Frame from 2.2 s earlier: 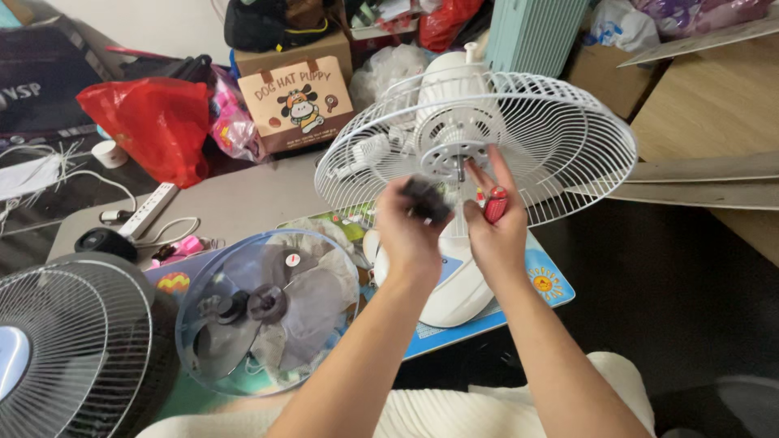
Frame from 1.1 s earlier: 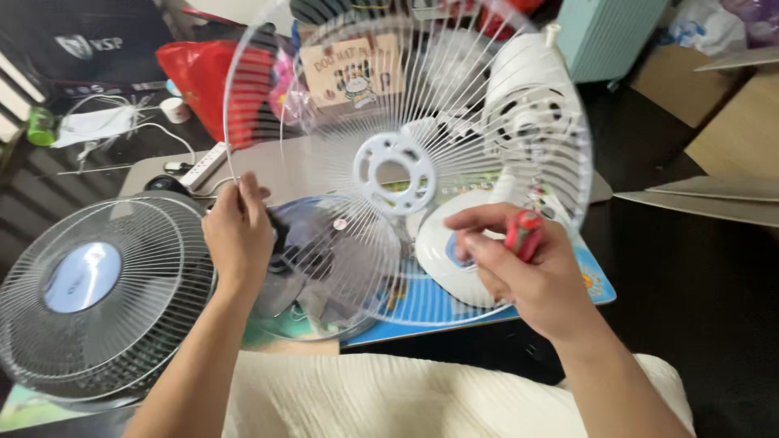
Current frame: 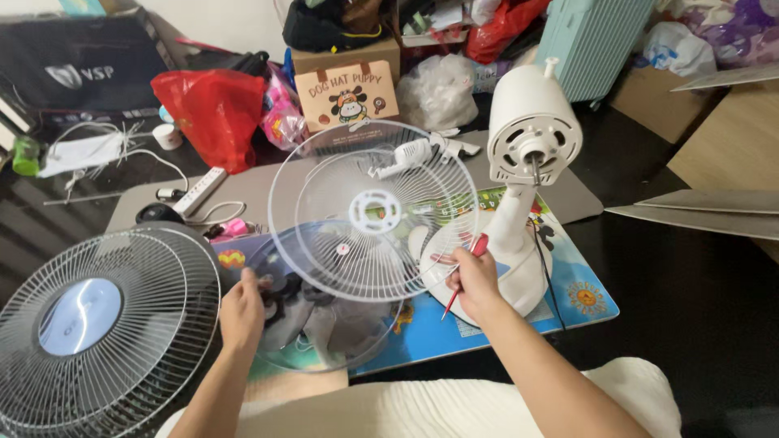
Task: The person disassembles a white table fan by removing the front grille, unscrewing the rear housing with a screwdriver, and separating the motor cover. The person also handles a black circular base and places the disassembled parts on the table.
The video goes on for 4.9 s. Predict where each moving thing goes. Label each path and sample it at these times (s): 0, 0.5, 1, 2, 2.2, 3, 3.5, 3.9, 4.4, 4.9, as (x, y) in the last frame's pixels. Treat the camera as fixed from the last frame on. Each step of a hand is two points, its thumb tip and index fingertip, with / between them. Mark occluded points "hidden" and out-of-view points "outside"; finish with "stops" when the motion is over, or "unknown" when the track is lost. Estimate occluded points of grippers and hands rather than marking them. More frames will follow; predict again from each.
white wire fan grille: (375, 212) (402, 210) (385, 203) (329, 259) (325, 270) (315, 286) stops
red-handled screwdriver: (469, 268) (482, 262) (470, 265) (442, 336) (433, 320) (553, 264) (585, 241) (649, 195) (603, 185) (579, 186)
black plastic lock nut: (268, 296) (264, 291) (267, 317) hidden hidden hidden hidden hidden hidden hidden
left hand: (252, 272)/(266, 287) (281, 296)/(277, 291) (378, 295)/(367, 282) (230, 303)/(254, 323) (232, 316)/(255, 331) (271, 322)/(247, 319) (409, 287)/(400, 267) (509, 212)/(488, 179) (545, 189)/(522, 161) (558, 191)/(554, 188)
right hand: (453, 255)/(458, 252) (469, 254)/(479, 227) (449, 252)/(464, 246) (410, 277)/(414, 280) (404, 293)/(410, 293) (572, 226)/(560, 226) (615, 217)/(609, 232) (676, 196)/(678, 207) (587, 195)/(631, 197) (561, 204)/(596, 197)

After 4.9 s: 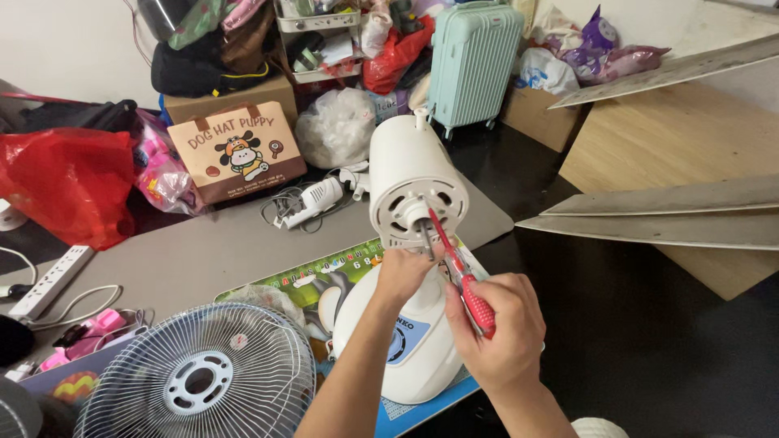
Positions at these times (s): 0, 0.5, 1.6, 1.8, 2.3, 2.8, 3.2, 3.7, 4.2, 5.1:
red-handled screwdriver: (459, 266) (486, 264) (465, 262) (471, 263) (470, 263) (471, 266) (484, 263) (474, 266) (475, 264) (486, 264)
left hand: (450, 246)/(446, 240) (432, 242)/(410, 211) (415, 239)/(423, 227) (414, 239)/(424, 227) (416, 240)/(425, 228) (420, 239)/(430, 230) (438, 257)/(429, 231) (392, 248)/(384, 235) (384, 240)/(377, 231) (388, 235)/(384, 235)
right hand: (445, 287)/(477, 283) (479, 280)/(508, 274) (460, 281)/(484, 277) (465, 282)/(492, 277) (473, 281)/(500, 275) (467, 285)/(494, 283) (489, 278)/(515, 275) (471, 282)/(500, 279) (478, 278)/(501, 277) (496, 274)/(519, 279)

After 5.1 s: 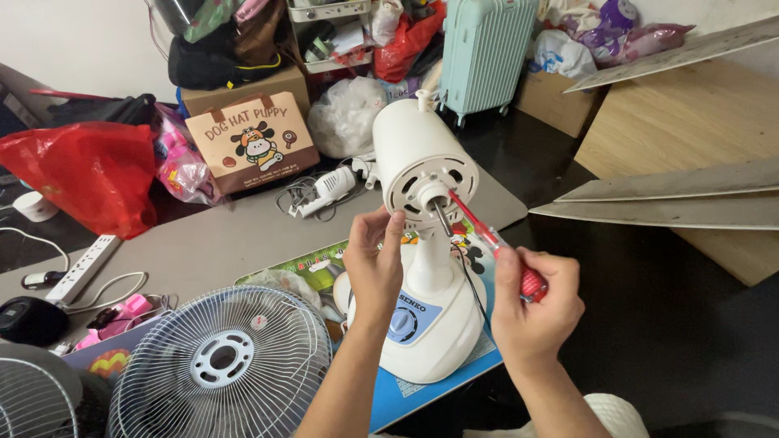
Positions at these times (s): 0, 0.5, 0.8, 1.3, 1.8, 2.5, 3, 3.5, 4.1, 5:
red-handled screwdriver: (494, 242) (509, 240) (497, 249) (490, 247) (488, 249) (494, 236) (492, 232) (498, 231) (504, 224) (490, 232)
left hand: (399, 217)/(394, 218) (395, 212)/(390, 208) (407, 220)/(392, 215) (410, 220)/(395, 222) (411, 220)/(396, 222) (422, 223)/(402, 234) (450, 222)/(435, 196) (458, 219)/(454, 205) (457, 219)/(453, 209) (393, 211)/(375, 180)
right hand: (504, 252)/(527, 257) (524, 249)/(546, 258) (508, 260)/(532, 269) (498, 258)/(522, 263) (499, 259)/(522, 270) (508, 246)/(529, 257) (506, 242)/(525, 250) (517, 240)/(533, 252) (505, 237)/(526, 235) (486, 248)/(524, 233)

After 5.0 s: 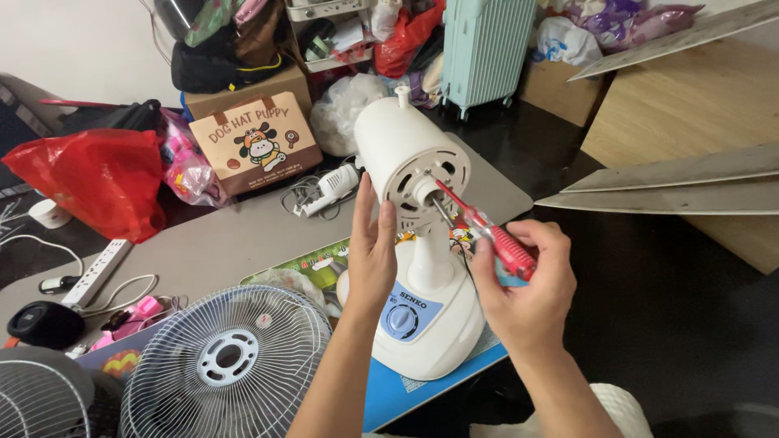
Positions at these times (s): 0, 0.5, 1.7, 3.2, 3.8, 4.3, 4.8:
left hand: (387, 207)/(369, 175) (386, 206)/(370, 175) (384, 207)/(366, 175) (383, 206)/(367, 175) (385, 206)/(368, 175) (398, 201)/(392, 184) (415, 204)/(420, 181)
right hand: (479, 243)/(517, 227) (477, 252)/(504, 237) (482, 250)/(512, 232) (483, 255)/(511, 237) (498, 246)/(508, 237) (497, 240)/(516, 233) (494, 244)/(506, 237)

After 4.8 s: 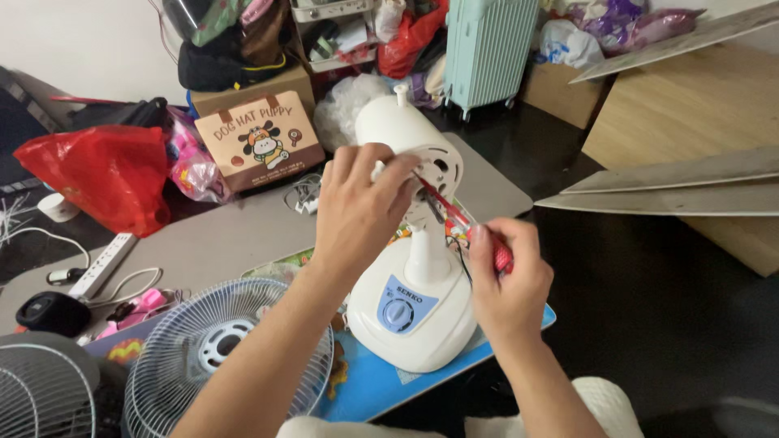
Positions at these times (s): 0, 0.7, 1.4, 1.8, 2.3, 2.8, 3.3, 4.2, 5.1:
red-handled screwdriver: (463, 223) (578, 203) (546, 225) (525, 232) (392, 325) (406, 301) (437, 259) (450, 211) (445, 214)
white table fan body: (425, 231) (425, 231) (425, 231) (425, 231) (425, 224) (427, 210) (422, 207) stops
left hand: (405, 191)/(410, 169) (417, 316)/(427, 316) (498, 311)/(501, 311) (491, 318)/(484, 311) (344, 300)/(346, 301) (354, 320)/(354, 316) (353, 268)/(351, 261) (409, 177)/(366, 156) (380, 165)/(382, 159)
right hand: (477, 230)/(489, 224) (582, 216)/(572, 219) (554, 230)/(549, 230) (519, 251)/(528, 245) (408, 353)/(410, 317) (408, 337)/(422, 294) (444, 271)/(452, 271) (447, 225)/(457, 207) (447, 217)/(461, 218)

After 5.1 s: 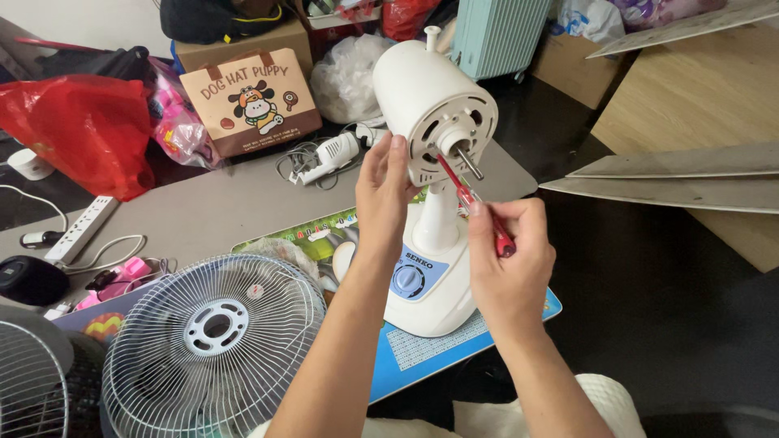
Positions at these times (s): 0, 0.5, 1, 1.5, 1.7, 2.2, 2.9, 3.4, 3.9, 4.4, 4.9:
left hand: (394, 142)/(395, 135) (395, 144)/(391, 136) (394, 147)/(389, 136) (419, 171)/(432, 173) (421, 161)/(433, 157) (427, 162)/(430, 154) (431, 163)/(432, 154) (424, 161)/(432, 153) (426, 164)/(430, 152) (433, 165)/(430, 153) (420, 160)/(428, 155)
right hand: (473, 207)/(488, 209) (465, 208)/(484, 211) (466, 215)/(488, 209) (467, 218)/(493, 197) (470, 217)/(497, 198) (473, 215)/(497, 200) (473, 216)/(501, 202) (479, 213)/(505, 194) (470, 219)/(499, 197) (480, 216)/(504, 193) (485, 213)/(506, 194)

